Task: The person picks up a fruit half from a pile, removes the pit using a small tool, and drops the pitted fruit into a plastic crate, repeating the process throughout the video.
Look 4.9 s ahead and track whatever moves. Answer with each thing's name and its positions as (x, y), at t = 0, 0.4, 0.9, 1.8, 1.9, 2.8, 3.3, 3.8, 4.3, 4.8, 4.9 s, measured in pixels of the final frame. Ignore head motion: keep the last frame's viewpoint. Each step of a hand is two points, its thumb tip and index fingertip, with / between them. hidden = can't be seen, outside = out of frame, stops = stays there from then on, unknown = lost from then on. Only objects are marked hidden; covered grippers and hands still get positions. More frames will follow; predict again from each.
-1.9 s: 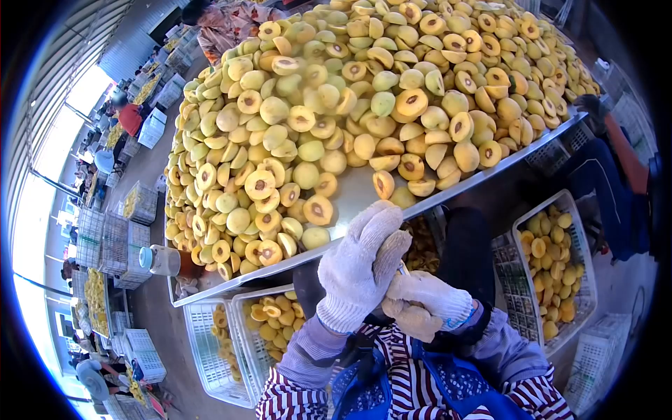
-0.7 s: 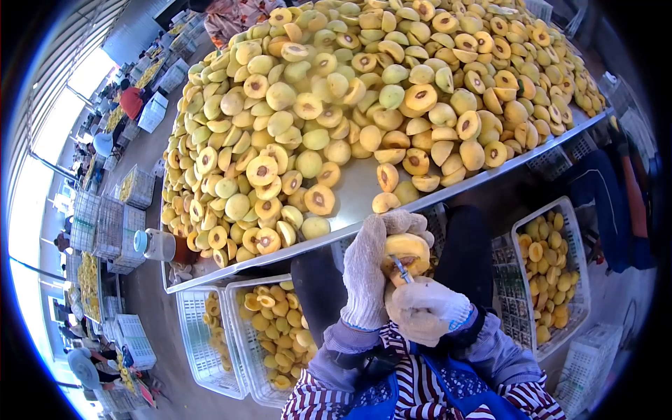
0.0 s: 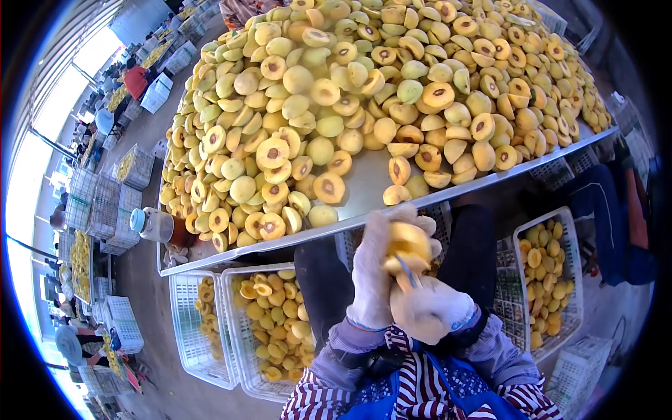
pitting tool with metal loop: (407, 274) (422, 257) (387, 270) (377, 289) (373, 287) (378, 194) (375, 192) (382, 191) (369, 194) (365, 201) (368, 207)
yellow peach half: (407, 248) (318, 251) hidden hidden hidden hidden hidden hidden hidden hidden hidden
left hand: (369, 218)/(416, 212) (281, 234)/(316, 221) (283, 318)/(275, 307) (268, 339)/(260, 337) (263, 366)/(252, 367) (235, 310)/(231, 315) (240, 308)/(235, 316) (238, 308)/(235, 315) (236, 309)/(228, 311) (170, 244)/(168, 234) (159, 211)/(159, 201)
right hand: (399, 300)/(403, 318) (414, 280)/(419, 297) (381, 287)/(389, 298) (374, 306)/(378, 315) (371, 304)/(375, 313) (372, 208)/(377, 215) (368, 205)/(374, 211) (376, 201)/(383, 211) (364, 206)/(373, 216) (357, 211)/(368, 218) (363, 217)/(370, 226)

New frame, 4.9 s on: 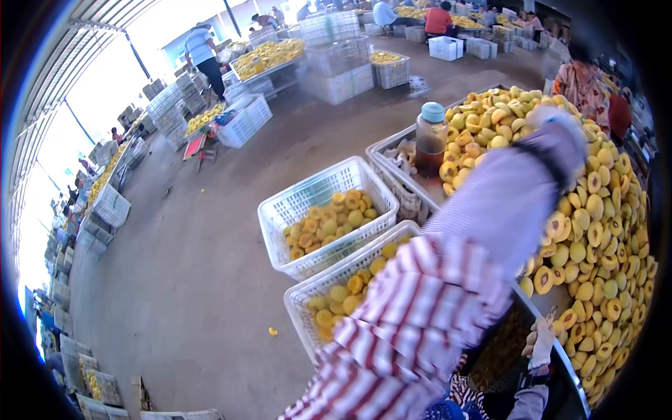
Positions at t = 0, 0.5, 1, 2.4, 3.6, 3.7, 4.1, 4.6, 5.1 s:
pitting tool with metal loop: (550, 318) hidden hidden (562, 359) (559, 362) (562, 363) (564, 367) (566, 374) (570, 375)
yellow peach half: (543, 279) hidden hidden (562, 341) (570, 347) (569, 347) (572, 351) (573, 356) (575, 359)
left hand: (545, 174)/(540, 164) (635, 257)/(633, 243) (560, 371)/(559, 367) (586, 324)/(581, 316) (588, 341)/(588, 328) (587, 342)/(588, 329) (591, 343)/(592, 331) (586, 366)/(595, 350) (586, 368)/(595, 354)
right hand: (541, 319)/(538, 328) (540, 355)/(535, 364) (535, 373)/(529, 379) (560, 359)/(553, 359) (557, 362)/(548, 361) (559, 363)/(549, 363) (562, 367)/(554, 364) (561, 375)/(549, 386) (566, 378)/(555, 389)

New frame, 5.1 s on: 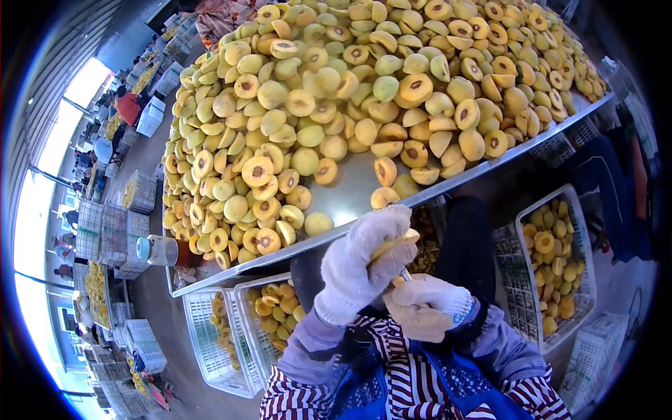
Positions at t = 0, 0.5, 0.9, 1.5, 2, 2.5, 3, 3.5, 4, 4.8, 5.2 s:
pitting tool with metal loop: (402, 277) (387, 292) (375, 264) (374, 264) (384, 252) (394, 246) (396, 238) (389, 236) (392, 238) (397, 267) (393, 303)
yellow peach half: (395, 245) (355, 253) (347, 253) (339, 253) hidden hidden hidden hidden hidden hidden hidden
yellow peach half: (327, 172) (327, 172) (327, 172) (327, 172) (327, 172) (333, 171) (367, 175) (369, 176) (366, 224) (397, 239) (380, 245)
left hand: (411, 249)/(401, 222) (320, 227)/(344, 221) (323, 237)/(332, 230) (340, 254)/(326, 229) (258, 281)/(244, 269) (363, 187)/(358, 182) (368, 195)/(354, 177) (371, 179)/(353, 170) (339, 203)/(359, 196) (388, 226)/(396, 218) (350, 210)/(389, 214)
right hand: (395, 292)/(398, 314) (393, 326)/(394, 334) (365, 279)/(378, 269) (363, 281)/(371, 269) (373, 267)/(374, 262) (383, 259)/(385, 263) (387, 254)/(389, 252) (377, 251)/(380, 246) (380, 254)/(385, 249) (384, 290)/(386, 305) (398, 332)/(401, 338)

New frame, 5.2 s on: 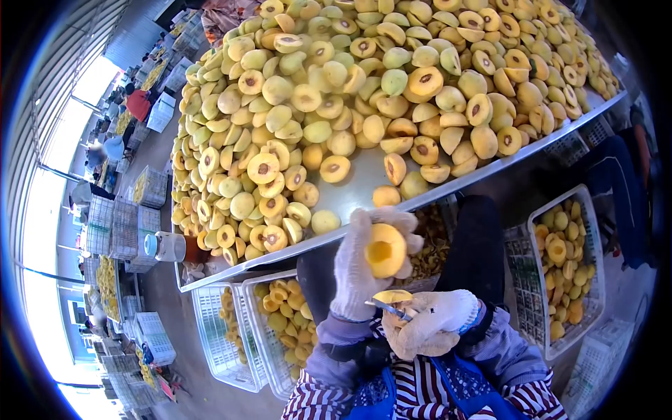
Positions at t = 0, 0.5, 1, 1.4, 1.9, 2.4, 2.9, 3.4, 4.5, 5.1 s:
pitting tool with metal loop: (395, 311) (397, 268) (403, 236) (406, 250) (419, 252) (420, 258) (412, 263) (419, 292) (403, 245) (408, 255)
yellow peach half: (335, 169) (334, 167) (377, 200) (397, 226) (411, 222) (388, 242) (405, 244) (429, 262) hidden hidden
yellow peach half: (264, 168) (264, 168) (264, 168) (264, 168) (264, 168) (264, 168) (264, 168) (264, 168) (363, 214) (397, 234)
left hand: (352, 214)/(394, 217) (336, 171)/(306, 169) (355, 187)/(366, 178) (369, 220)/(383, 200) (400, 218)/(402, 198) (383, 237)/(380, 212) (389, 241)/(390, 213) (412, 256)/(425, 229) (349, 203)/(357, 191) (375, 224)/(381, 207)
right hand: (398, 342)/(401, 347) (388, 287)/(389, 282) (391, 251)/(393, 248) (393, 266)/(396, 260) (397, 272)/(398, 275) (403, 274)/(403, 275) (398, 280)/(402, 283) (409, 309)/(412, 324) (390, 262)/(392, 261) (394, 271)/(399, 274)

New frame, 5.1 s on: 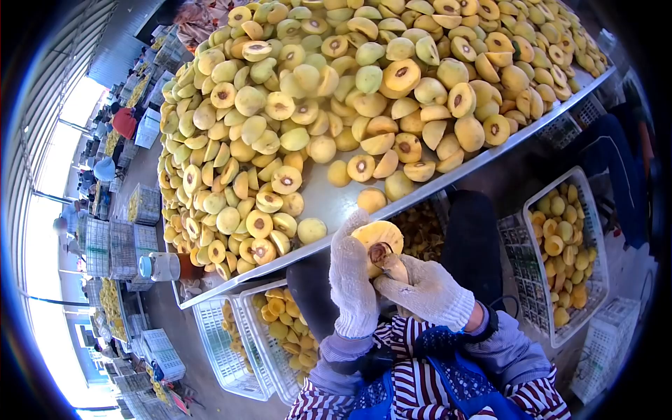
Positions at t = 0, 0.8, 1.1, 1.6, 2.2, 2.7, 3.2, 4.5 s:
pitting tool with metal loop: (392, 265) (402, 291) (408, 297) (415, 307) (423, 323) (395, 279) (395, 261) (420, 258)
yellow peach half: (378, 245) (393, 267) (399, 273) (408, 284) (393, 275) hidden hidden hidden
yellow peach half: (339, 173) (339, 173) (339, 173) (339, 173) (339, 173) (339, 173) (332, 196) (378, 270)
left hand: (349, 240)/(358, 218) (400, 257)/(394, 230) (412, 267)/(399, 234) (431, 285)/(414, 241) (348, 249)/(394, 231) (339, 213)/(322, 192) (357, 213)/(346, 190) (379, 264)/(379, 245)
right hand: (376, 284)/(385, 285) (393, 306)/(411, 327) (396, 307)/(429, 333) (404, 316)/(425, 343) (420, 346)/(428, 357) (386, 300)/(400, 305) (386, 280)/(399, 280) (402, 278)/(399, 269)

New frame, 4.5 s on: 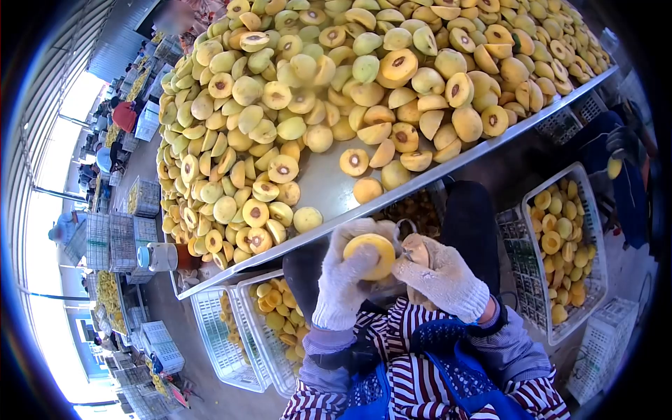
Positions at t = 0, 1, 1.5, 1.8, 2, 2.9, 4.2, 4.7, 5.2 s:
pitting tool with metal loop: (414, 246) (400, 287) (409, 299) (401, 269) (390, 265) (390, 250) (404, 295) (393, 288) (388, 280)
yellow peach half: (370, 256) (408, 262) (375, 260) hidden hidden hidden hidden hidden hidden
yellow peach half: (354, 162) (354, 162) (354, 162) (354, 162) (354, 162) (372, 231) (406, 261) (398, 271) hidden
left hand: (370, 251)/(371, 232) (395, 248)/(404, 237) (343, 230)/(388, 222) (276, 245)/(266, 235) (337, 183)/(318, 169) (339, 207)/(370, 195) (405, 255)/(403, 234) (361, 239)/(406, 232) (260, 257)/(250, 245)
right hand: (394, 266)/(392, 257) (389, 305)/(391, 323) (416, 325)/(401, 333) (398, 296)/(407, 312) (385, 293)/(390, 307) (373, 273)/(380, 265) (395, 314)/(417, 336) (391, 302)/(400, 323) (388, 307)/(394, 319)

